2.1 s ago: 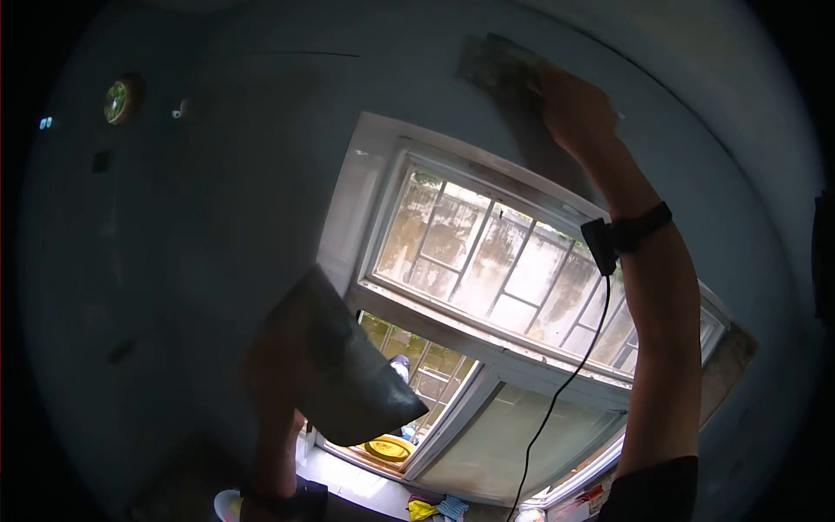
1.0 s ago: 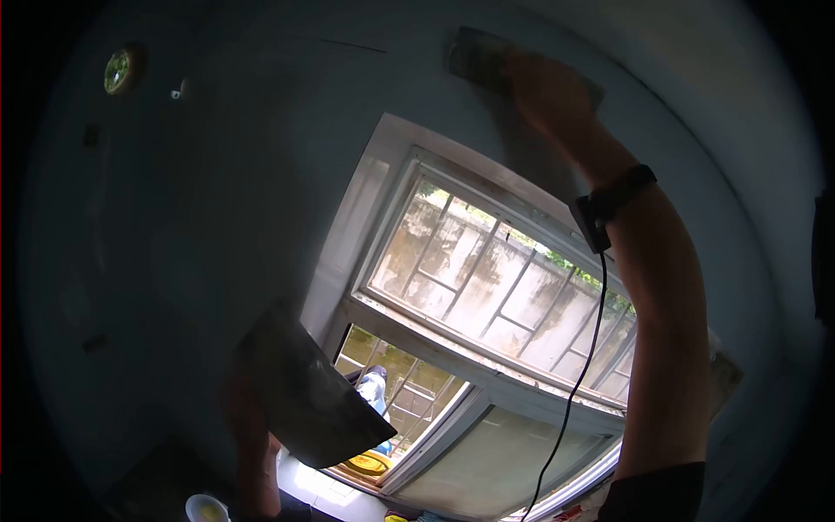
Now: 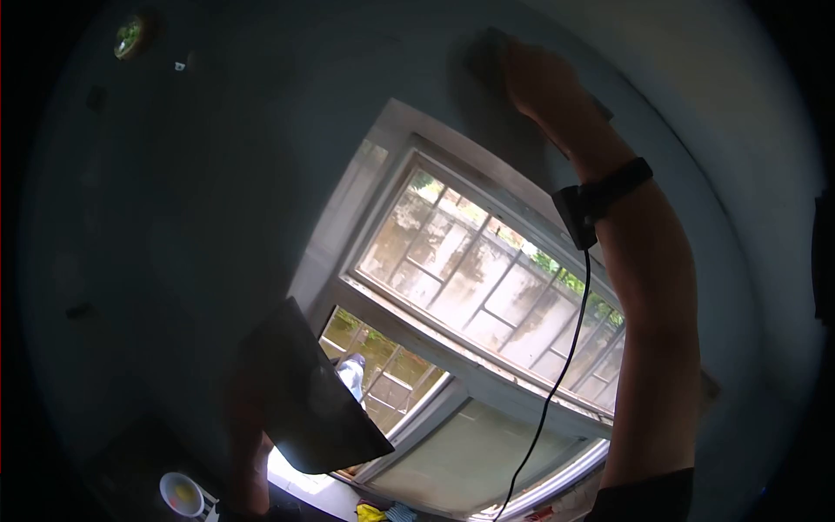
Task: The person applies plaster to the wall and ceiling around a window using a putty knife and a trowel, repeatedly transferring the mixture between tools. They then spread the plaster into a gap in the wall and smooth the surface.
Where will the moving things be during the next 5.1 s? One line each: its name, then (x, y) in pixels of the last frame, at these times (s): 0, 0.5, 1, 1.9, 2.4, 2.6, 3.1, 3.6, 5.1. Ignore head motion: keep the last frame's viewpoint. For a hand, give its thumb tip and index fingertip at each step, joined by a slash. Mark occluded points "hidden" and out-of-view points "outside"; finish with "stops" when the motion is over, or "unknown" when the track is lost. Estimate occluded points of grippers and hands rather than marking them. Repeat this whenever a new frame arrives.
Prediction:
long rectangular metal trowel: (535, 81) (513, 97) (569, 134) (511, 358) (631, 223) (617, 192) (533, 339) (419, 403) (354, 427)
wide putty scraper with rounded corners: (311, 394) (315, 401) (325, 412) (442, 419) (407, 416) (410, 426) (373, 399) (302, 391) (173, 432)
left hand: (267, 377)/(263, 357) (284, 387)/(271, 363) (295, 395)/(275, 365) (391, 364)/(418, 343) (389, 387)/(377, 328) (400, 399)/(392, 345) (316, 369)/(328, 331) (246, 382)/(245, 349) (128, 416)/(151, 398)
right hand: (512, 62)/(513, 57) (504, 74)/(508, 69) (562, 110)/(567, 101) (526, 381)/(532, 361) (636, 236)/(643, 218) (631, 192)/(631, 173) (550, 343)/(551, 325) (424, 456)/(424, 427) (363, 437)/(358, 435)

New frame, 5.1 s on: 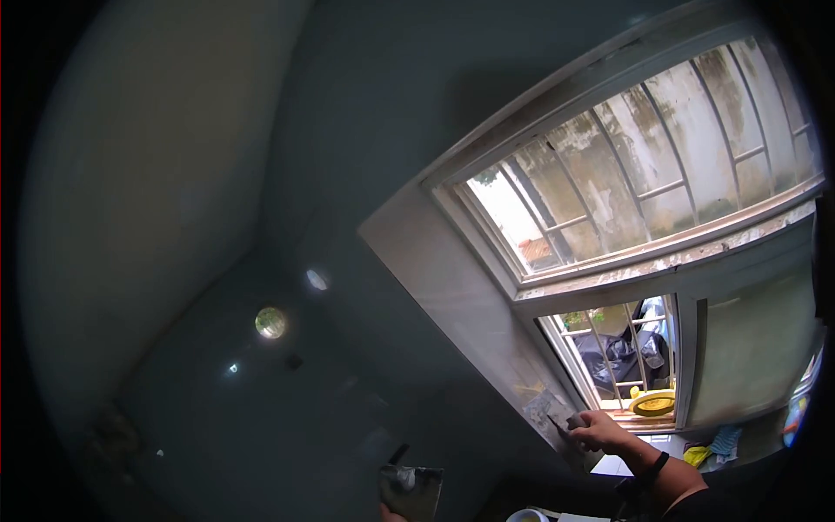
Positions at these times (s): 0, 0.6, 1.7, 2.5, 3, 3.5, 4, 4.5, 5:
long rectangular metal trowel: (561, 428) (506, 408) (494, 434) (439, 423) (389, 295) (394, 210) (407, 209) (407, 239) (323, 184)
wide putty scraper with rounded corners: (411, 491) (390, 495) (390, 498) (343, 470) (343, 486) (348, 488) (352, 488) (361, 492) (393, 477)
left hand: (378, 493)/(390, 478) (361, 490)/(371, 473) outside/(359, 506) (326, 501)/(326, 473) (337, 504)/(337, 473) (328, 504)/(329, 478) (328, 503)/(330, 476) (332, 503)/(336, 483) (362, 486)/(371, 474)
right hand: (569, 435)/(571, 432) (516, 433)/(511, 432) (501, 426)/(497, 425) (451, 470)/(455, 453) (379, 345)/(392, 327) (359, 208)/(371, 219) (368, 201)/(386, 212) (387, 249)/(402, 244) (327, 194)/(323, 187)

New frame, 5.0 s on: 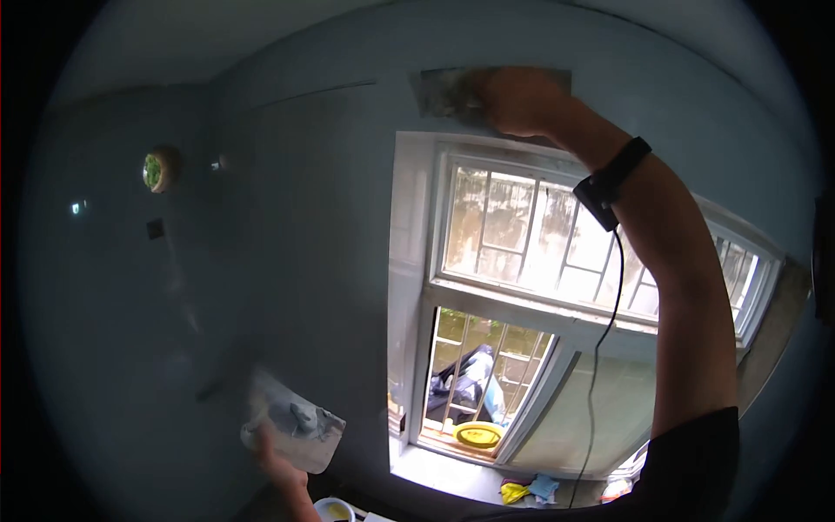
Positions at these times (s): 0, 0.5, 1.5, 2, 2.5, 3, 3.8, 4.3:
long rectangular metal trowel: (491, 94) (434, 29) (476, 300) (641, 106) (552, 80) (449, 59) (491, 246) (529, 311)
wide putty scraper with rounded corners: (295, 423) (310, 418) (382, 369) (381, 354) (380, 349) (353, 377) (353, 326) (335, 322)
left hand: (259, 429)/(256, 413) (276, 421)/(278, 411) (383, 365)/(324, 340) (383, 349)/(337, 320) (383, 348)/(342, 321) (356, 378)/(309, 357) (273, 342)/(291, 297) (257, 350)/(266, 303)
right hand: (492, 103)/(480, 94) (453, 32)/(453, 27) (522, 292)/(511, 271) (645, 95)/(640, 75) (549, 67)/(549, 53) (432, 52)/(426, 42) (528, 263)/(494, 242) (544, 332)/(522, 323)

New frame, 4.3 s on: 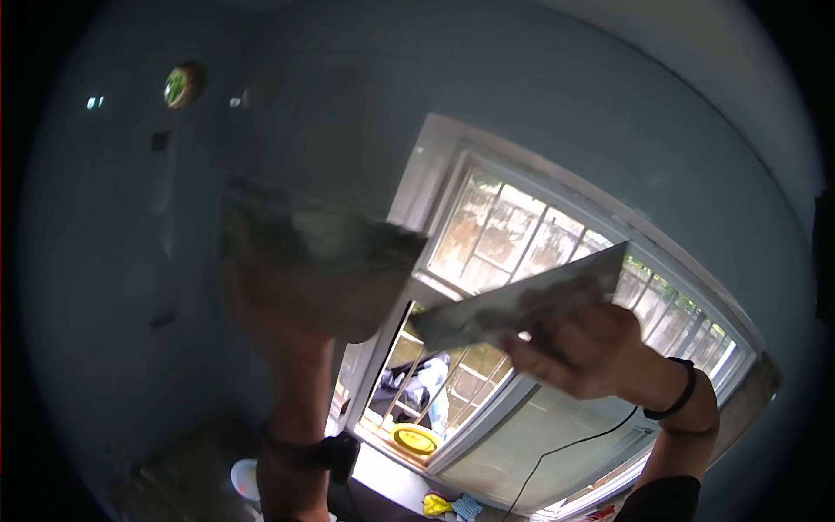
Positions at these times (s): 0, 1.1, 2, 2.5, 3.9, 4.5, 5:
long rectangular metal trowel: (528, 303) (520, 104) (644, 175) (563, 294) (448, 70) (425, 284) (437, 331)
wide putty scraper with rounded corners: (320, 265) (287, 317) (368, 331) (415, 320) (309, 317) (288, 324) (283, 347)
left hand: (229, 269)/(256, 222) (262, 328)/(239, 300) (279, 289)/(317, 267) (394, 283)/(376, 248) (305, 304)/(268, 275) (215, 317)/(240, 281) (227, 324)/(246, 298)
right hand: (536, 330)/(520, 312) (500, 83)/(506, 76) (641, 147)/(636, 129) (598, 300)/(582, 264) (424, 68)/(425, 58) (441, 303)/(431, 273) (449, 340)/(448, 321)

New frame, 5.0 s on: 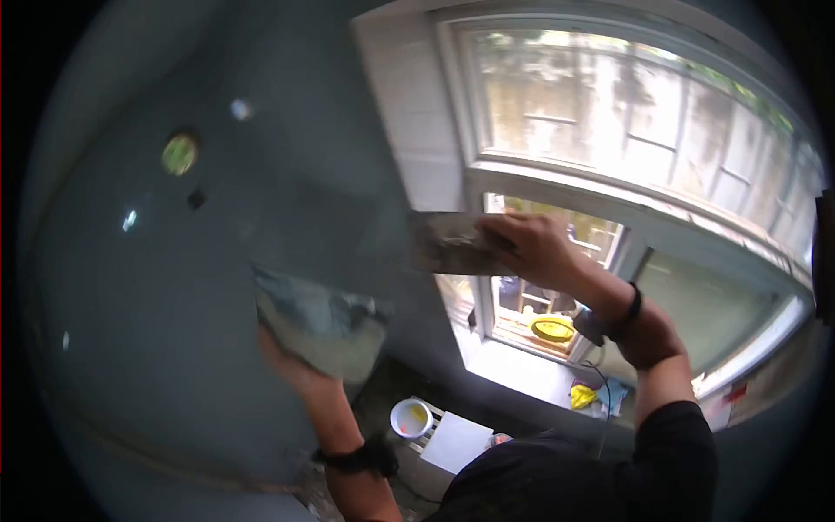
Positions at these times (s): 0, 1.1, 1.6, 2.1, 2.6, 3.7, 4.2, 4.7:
long rectangular metal trowel: (470, 243) (519, 294) (549, 324) (467, 375) (372, 374) (319, 386) (268, 376) (341, 323)
wide putty scraper with rounded corners: (320, 324) (467, 307) (490, 295) (466, 295) (463, 254) (361, 387) (391, 344) (400, 338)
left hand: (258, 332)/(272, 299) (410, 291)/(450, 278) (448, 283)/(493, 263) (409, 313)/(447, 298) (362, 383)/(361, 376) (311, 362)/(317, 346) (239, 352)/(241, 330) (335, 314)/(307, 300)
right hand: (489, 247)/(478, 226) (513, 322)/(516, 304) (492, 323)/(501, 286) (442, 350)/(442, 317) (475, 294)/(452, 264) (406, 386)/(350, 376) (432, 349)/(385, 343) (449, 337)/(391, 330)

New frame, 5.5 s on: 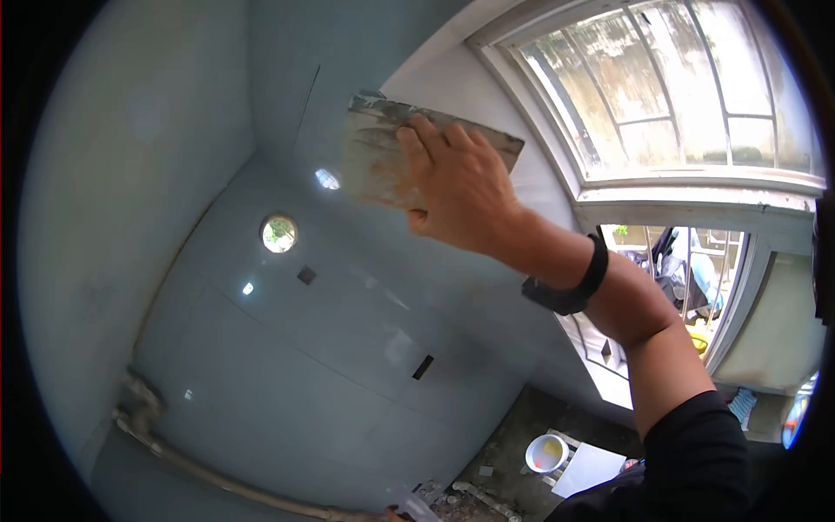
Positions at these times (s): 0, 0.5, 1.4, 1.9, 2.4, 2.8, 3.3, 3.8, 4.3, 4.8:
long rectangular metal trowel: (417, 510) (415, 504) outside (441, 519) (450, 513) (457, 509) outside outside outside outside
wide putty scraper with rounded corners: (424, 154) (416, 176) (464, 209) (462, 167) (459, 132) (507, 203) (534, 212) (511, 271) (489, 198) (494, 180)
left hand: (404, 509)/(397, 505) (413, 514)/(410, 510) outside unknown
right hand: (421, 200)/(410, 129) (419, 227)/(402, 165) (477, 253)/(454, 186) unknown

